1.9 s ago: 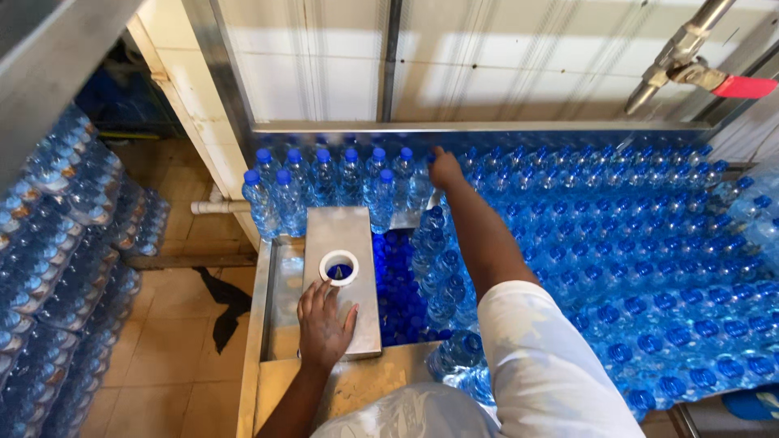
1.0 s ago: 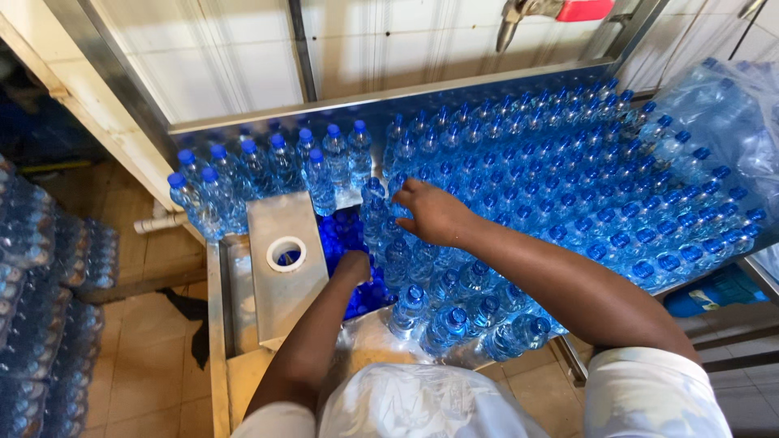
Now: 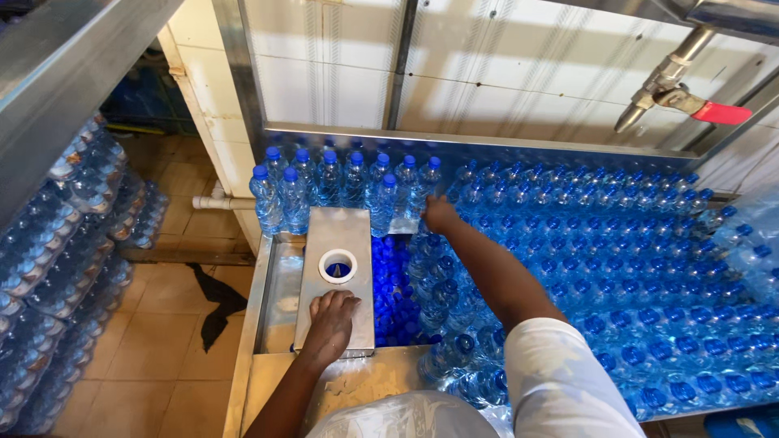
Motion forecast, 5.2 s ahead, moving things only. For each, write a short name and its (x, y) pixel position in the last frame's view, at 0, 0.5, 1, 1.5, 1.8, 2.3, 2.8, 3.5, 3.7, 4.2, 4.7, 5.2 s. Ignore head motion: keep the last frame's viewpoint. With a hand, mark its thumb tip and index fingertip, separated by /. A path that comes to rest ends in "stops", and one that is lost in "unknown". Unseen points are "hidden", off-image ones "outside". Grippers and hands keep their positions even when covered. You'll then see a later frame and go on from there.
clear blue water bottle: hidden hidden (403, 237) (399, 254) (405, 261) (403, 276) (402, 289) (437, 200) (420, 201) (415, 206) stops
left hand: (350, 314)/(368, 300) (359, 268)/(356, 253) (344, 237)/(344, 234) (351, 247)/(373, 262) (350, 257)/(357, 272) (333, 243)/(355, 266) (341, 245)/(362, 273) (374, 313)/(366, 277) (360, 310)/(363, 297) (334, 257)/(331, 257) (364, 246)/(358, 242) (360, 261)/(361, 259)
right hand: (422, 212)/(423, 198) (437, 174)/(443, 173) (449, 196)/(429, 187) (443, 193)/(420, 184) (445, 197)/(424, 194) (454, 258)/(466, 235) (453, 291)/(463, 264) (436, 169)/(445, 166) (419, 178)/(429, 170) (403, 195)/(416, 172) (395, 244)/(392, 233) (418, 231)/(422, 224)

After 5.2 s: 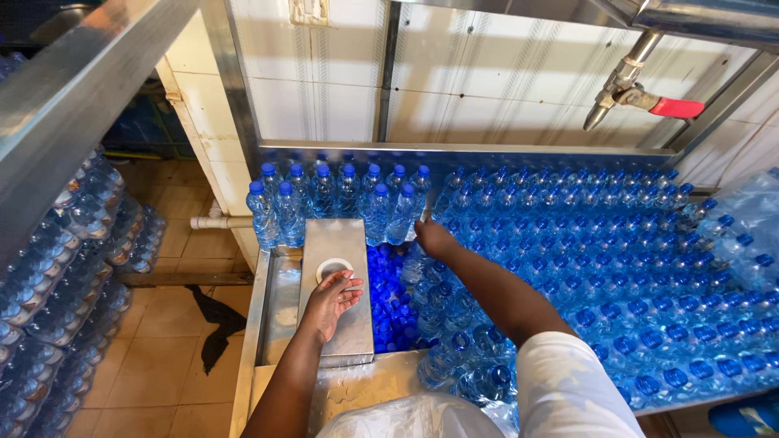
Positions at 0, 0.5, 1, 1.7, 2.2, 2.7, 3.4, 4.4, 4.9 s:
clear blue water bottle: (416, 258) (385, 247) (377, 251) (385, 284) (411, 280) (429, 223) (426, 217) stops
left hand: (353, 270)/(355, 269) (339, 245)/(370, 252) (321, 266)/(343, 254) (352, 272)/(358, 286) (416, 317)/(410, 297) (396, 316)/(381, 281) (400, 318)/(392, 302) (421, 331)/(412, 325) (423, 372)/(413, 364)
right hand: (410, 239)/(413, 233) (420, 215)/(413, 208) (439, 221)/(421, 206) (422, 279)/(437, 261) (443, 234)/(453, 260) (427, 204)/(438, 198) (427, 212)/(444, 187) (503, 373)/(495, 352) (515, 360)/(530, 351)

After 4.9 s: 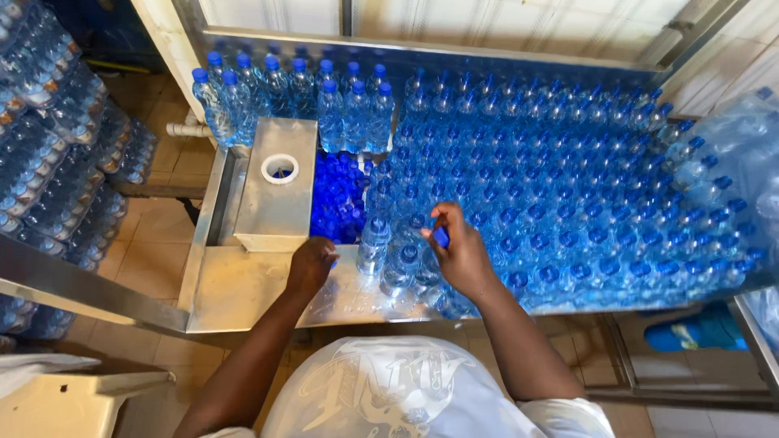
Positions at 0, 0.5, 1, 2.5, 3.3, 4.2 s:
clear blue water bottle: (400, 270) (398, 268) (311, 275) (271, 227) (272, 218) (219, 146)
blue bottle cap: (332, 257) (326, 280) hidden (322, 280) stops
left hand: (351, 252)/(342, 245) (336, 275)/(335, 273) (265, 237)/(296, 255) (214, 222)/(224, 215) (215, 237)/(225, 218) (244, 208)/(237, 195)
right hand: (424, 237)/(437, 229) (403, 248)/(407, 249) (353, 266)/(360, 270) (323, 193)/(329, 196) (325, 176)/(340, 208) (196, 121)/(208, 111)

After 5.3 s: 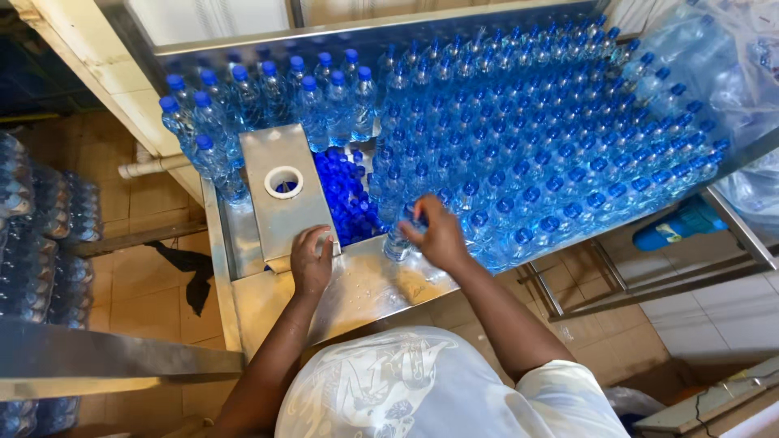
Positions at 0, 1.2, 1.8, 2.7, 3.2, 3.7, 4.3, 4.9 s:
clear blue water bottle: (400, 236) (397, 230) (400, 247) (311, 244) (299, 220) (334, 231) (231, 196) (226, 202)
left hand: (337, 236)/(336, 226) (432, 251)/(418, 222) (386, 270)/(382, 246) (259, 237)/(277, 248) (245, 222)/(257, 230) (355, 281)/(335, 279) (285, 269)/(270, 243) (298, 264)/(287, 247)
right hand: (405, 230)/(412, 222) (372, 210)/(367, 211) (393, 239)/(394, 229) (353, 227)/(353, 204) (334, 188)/(352, 180) (331, 179)/(343, 183) (190, 186)/(199, 167) (211, 186)/(225, 159)

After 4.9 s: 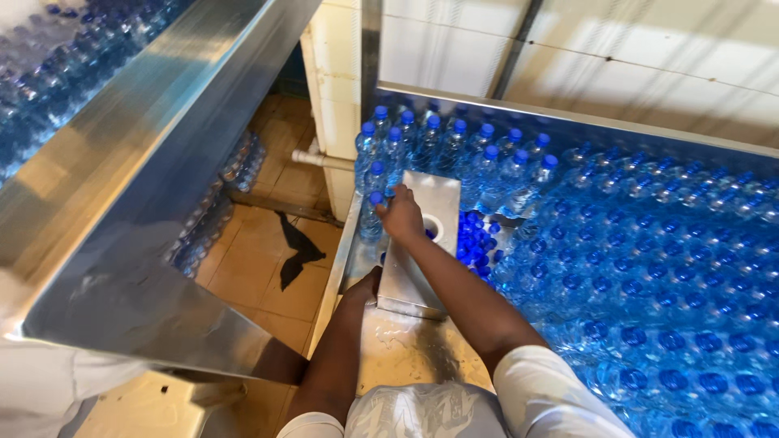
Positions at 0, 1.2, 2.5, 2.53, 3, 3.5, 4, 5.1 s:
clear blue water bottle: hidden hidden (588, 385) (586, 387) (507, 344) (451, 341) (443, 315) (371, 248)
left hand: (402, 302)/(398, 279) (463, 329)/(466, 307) (531, 399)/(545, 372) (527, 384)/(539, 361) (462, 317)/(463, 312) (402, 309)/(410, 320) (387, 293)/(393, 297) (374, 278)/(366, 263)
right hand: (372, 205)/(392, 186) (480, 356)/(477, 344) (600, 383)/(603, 379) (601, 388)/(604, 380) (585, 346)/(560, 324) (518, 335)/(506, 311) (520, 301)/(509, 305) (351, 225)/(358, 214)

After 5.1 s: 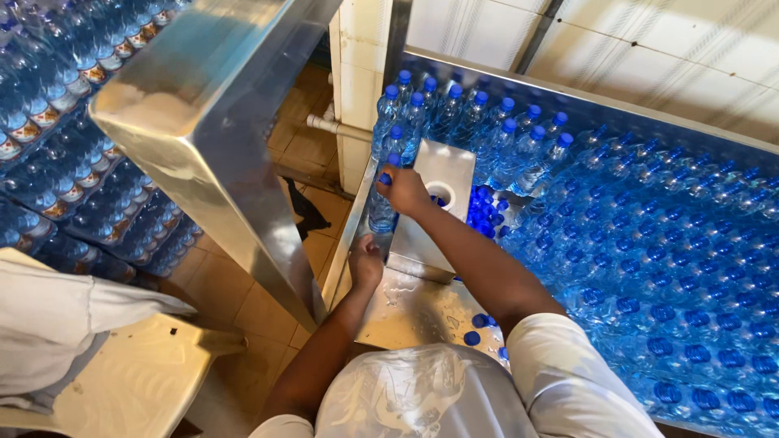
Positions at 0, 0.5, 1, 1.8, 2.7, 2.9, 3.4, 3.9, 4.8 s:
clear blue water bottle: hidden hidden hidden (566, 313) (521, 287) (509, 292) (447, 295) (448, 293) (444, 308)
blue bottle cap: (492, 320) (492, 320) (486, 313) (607, 312) (587, 296) (575, 286) hidden hidden hidden
left hand: (381, 241)/(373, 226) (383, 248)/(373, 230) (459, 274)/(471, 271) (507, 305)/(506, 286) (486, 263)/(496, 283) (487, 265)/(496, 291) (478, 325)/(459, 274) (466, 324)/(456, 295) (473, 310)/(449, 284)
right hand: (364, 186)/(371, 176) (436, 230)/(442, 223) (470, 317)/(473, 296) (602, 311)/(590, 306) (567, 297)/(580, 287) (545, 285)/(553, 282) (442, 285)/(452, 279) (461, 277)/(454, 266) (396, 289)/(414, 261)

